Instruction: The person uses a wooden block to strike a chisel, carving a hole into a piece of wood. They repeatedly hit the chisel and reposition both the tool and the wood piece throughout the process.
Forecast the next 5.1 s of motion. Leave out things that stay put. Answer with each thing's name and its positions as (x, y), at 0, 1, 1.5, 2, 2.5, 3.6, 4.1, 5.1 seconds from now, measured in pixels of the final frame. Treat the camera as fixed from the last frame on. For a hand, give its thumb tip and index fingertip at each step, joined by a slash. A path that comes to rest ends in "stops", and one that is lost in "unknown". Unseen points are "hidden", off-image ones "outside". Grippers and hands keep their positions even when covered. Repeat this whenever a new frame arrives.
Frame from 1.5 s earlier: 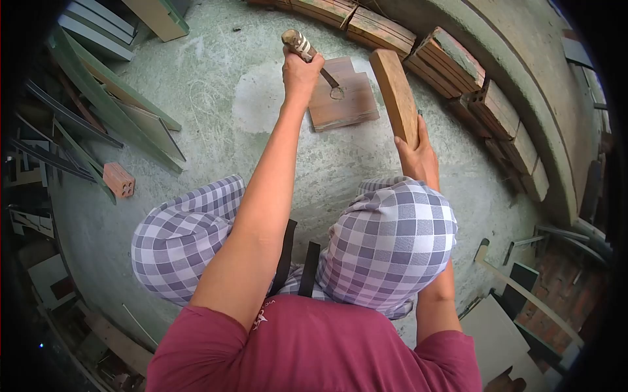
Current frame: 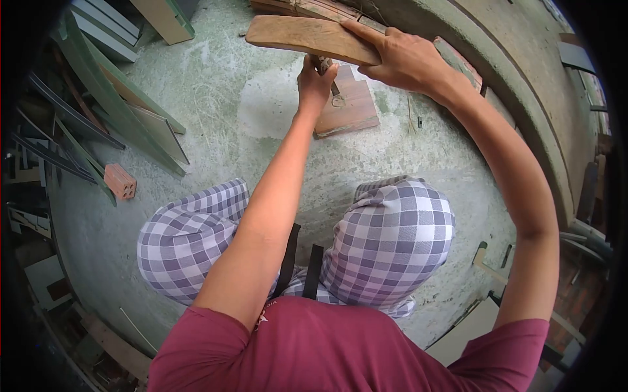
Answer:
chisel with taped wooden handle: (325, 70) (311, 63) (335, 62) (332, 63) (323, 66) (333, 66) (338, 66) (353, 68)
long curved wooden block: (334, 42) (392, 66) (347, 29) (356, 42) (394, 64) (402, 68) (399, 66) (436, 44)
left hand: (337, 66)/(321, 56) (316, 56)/(300, 54) (349, 60)/(333, 54) (344, 58)/(329, 52) (337, 61)/(321, 57) (344, 63)/(329, 55) (350, 64)/(335, 54) (364, 69)/(352, 56)
right hand: (367, 69)/(351, 22) (370, 60)/(402, 11) (372, 68)/(380, 19) (368, 67)/(369, 24) (382, 78)/(411, 39) (389, 84)/(418, 43) (387, 87)/(415, 45) (422, 61)/(453, 22)

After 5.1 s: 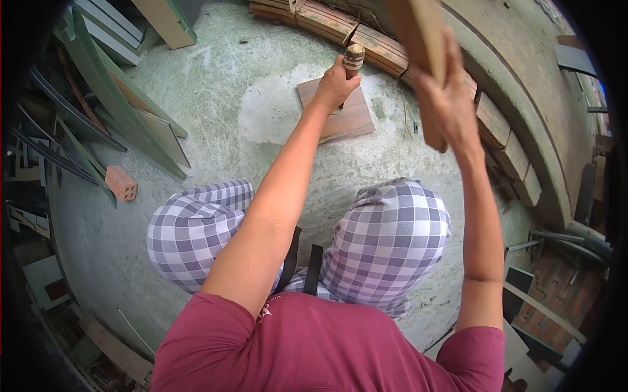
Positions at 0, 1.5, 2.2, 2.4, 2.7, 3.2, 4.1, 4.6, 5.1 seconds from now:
chisel with taped wooden handle: (349, 75) (318, 68) (333, 72) (336, 70) (337, 72) (333, 71) (371, 98) (358, 90) (311, 63)
long curved wooden block: (426, 54) (408, 92) (370, 61) (408, 47) (376, 50) (380, 61) (429, 128) (432, 136) (420, 133)
notched wooden board with circular cut: (338, 109) (338, 109) (338, 109) (338, 109) (338, 109) (338, 109) (320, 113) (311, 100) (310, 102)
left hand: (360, 76)/(349, 64) (329, 62)/(314, 61) (347, 65)/(330, 60) (347, 69)/(333, 62) (350, 71)/(335, 64) (346, 72)/(329, 65) (386, 100)/(372, 89) (375, 82)/(359, 69) (330, 52)/(316, 49)
right hand: (412, 70)/(443, 32) (401, 126)/(430, 94) (379, 91)/(388, 49) (383, 40)/outside (370, 67)/(386, 24) (370, 79)/(393, 40) (424, 163)/(443, 138) (427, 168)/(446, 146) (416, 167)/(436, 145)

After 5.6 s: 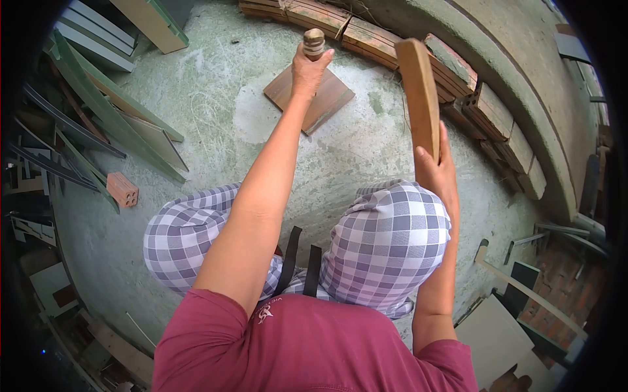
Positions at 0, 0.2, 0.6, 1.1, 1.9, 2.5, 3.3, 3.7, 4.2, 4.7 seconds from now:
chisel with taped wooden handle: (313, 59) (331, 62) (338, 67) (339, 72) (334, 84) (343, 97) (345, 99) (341, 100) (337, 103) (295, 60)
long curved wooden block: (423, 113) (473, 82) (396, 68) (418, 54) (438, 94) (427, 94) (452, 104) (409, 117) (412, 125) (437, 143)
left hand: (333, 51)/(319, 47) (349, 59)/(335, 53) (354, 64)/(344, 56) (354, 69)/(345, 60) (353, 85)/(346, 73) (360, 102)/(358, 87) (362, 108)/(363, 93) (358, 109)/(359, 94) (354, 110)/(354, 96) (312, 47)/(300, 44)
right hand: (419, 149)/(440, 124) (458, 100)/(490, 78) (395, 100)/(417, 56) (412, 82)/(439, 47) (423, 125)/(454, 103) (413, 133)/(443, 107) (431, 141)/(465, 116) (401, 157)/(428, 120) (404, 167)/(426, 138) (418, 180)/(444, 152)

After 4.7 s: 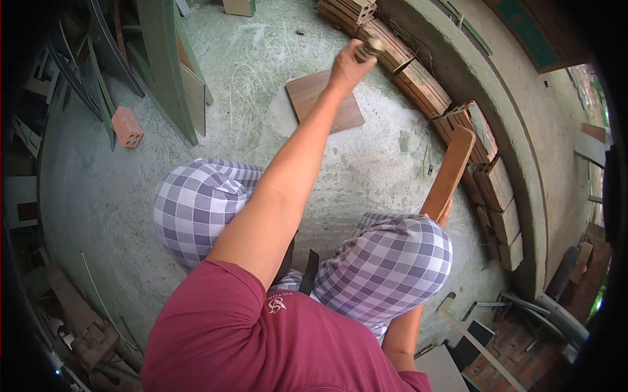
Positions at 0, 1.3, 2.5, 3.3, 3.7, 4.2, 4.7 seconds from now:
chisel with taped wooden handle: (356, 65) (299, 58) (371, 94) (377, 117) (356, 88) (300, 108) (374, 110)
long curved wooden block: (447, 181) (443, 184) (438, 183) (420, 143) (442, 168) (424, 184) (436, 182)
notched wooden board with circular cut: (325, 103) (332, 107) (338, 127) (338, 127) (338, 127) (335, 127) (432, 150)
left hand: (376, 61)/(366, 53) (324, 49)/(306, 43) (388, 100)/(378, 88) (396, 126)/(393, 110) (370, 93)/(366, 84) (301, 116)/(293, 113) (386, 111)/(378, 102)
right hand: (423, 206)/(449, 191) (422, 213)/(448, 199) (418, 214)/(439, 204) (419, 176)/(450, 151) (428, 204)/(451, 183) (409, 218)/(431, 199) (423, 214)/(439, 200)

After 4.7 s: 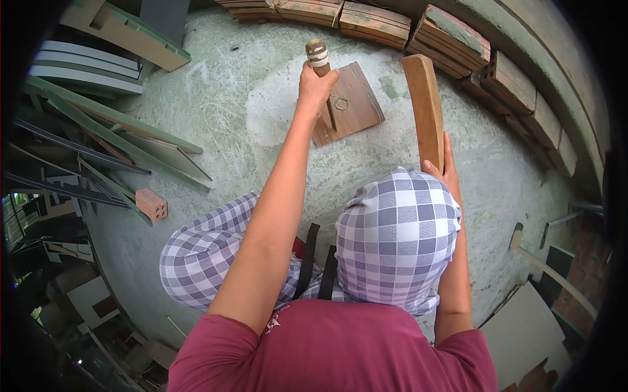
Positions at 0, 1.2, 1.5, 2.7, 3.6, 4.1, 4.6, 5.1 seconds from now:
chisel with taped wooden handle: (323, 78) (324, 62) (321, 67) (295, 67) (283, 70) (291, 73) (289, 74) (288, 79)
long curved wooden block: (428, 118) (456, 49) (360, 21) (369, 55) (408, 84) (404, 46) (283, 38) (270, 38)
left hand: (335, 72)/(324, 68) (344, 55)/(325, 50) (338, 59)/(320, 53) (304, 54)/(285, 49) (286, 54)/(265, 57) (300, 58)/(276, 57) (297, 61)/(276, 60) (292, 63)/(271, 62)
right hand: (426, 162)/(444, 135) (427, 31)/outside (372, 55)/outside (363, 82)/(375, 27) (406, 124)/(431, 72) (377, 49)/outside (288, 51)/(256, 8) (274, 54)/(251, 3)

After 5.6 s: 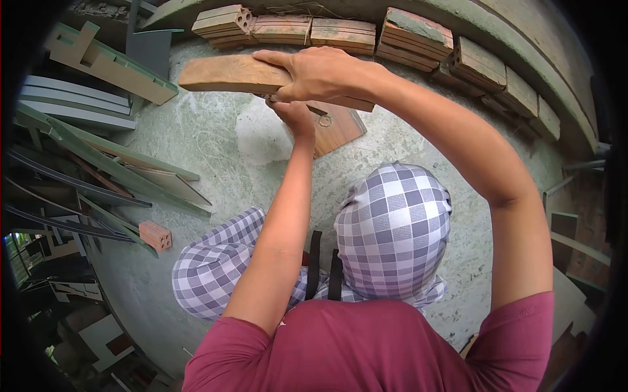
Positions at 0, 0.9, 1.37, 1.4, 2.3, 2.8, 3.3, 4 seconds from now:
chisel with taped wooden handle: (294, 104) (275, 108) (270, 107) (271, 106) (275, 99) (276, 101) (277, 100) (291, 105)
long curved wooden block: (273, 76) (246, 121) (300, 79) (302, 78) (256, 60) (245, 59) (227, 47) (207, 47)
left hand: (289, 88)/(271, 85) (264, 97)/(259, 104) (265, 93)/(254, 102) (266, 93)/(255, 102) (278, 88)/(257, 92) (279, 88)/(260, 93) (281, 89)/(261, 93) (294, 93)/(281, 93)
right hand: (279, 99)/(259, 56) (134, 129)/(204, 4) (210, 61)/outside (211, 56)/outside (183, 66)/outside (188, 67)/outside (200, 83)/outside (196, 58)/(187, 11)

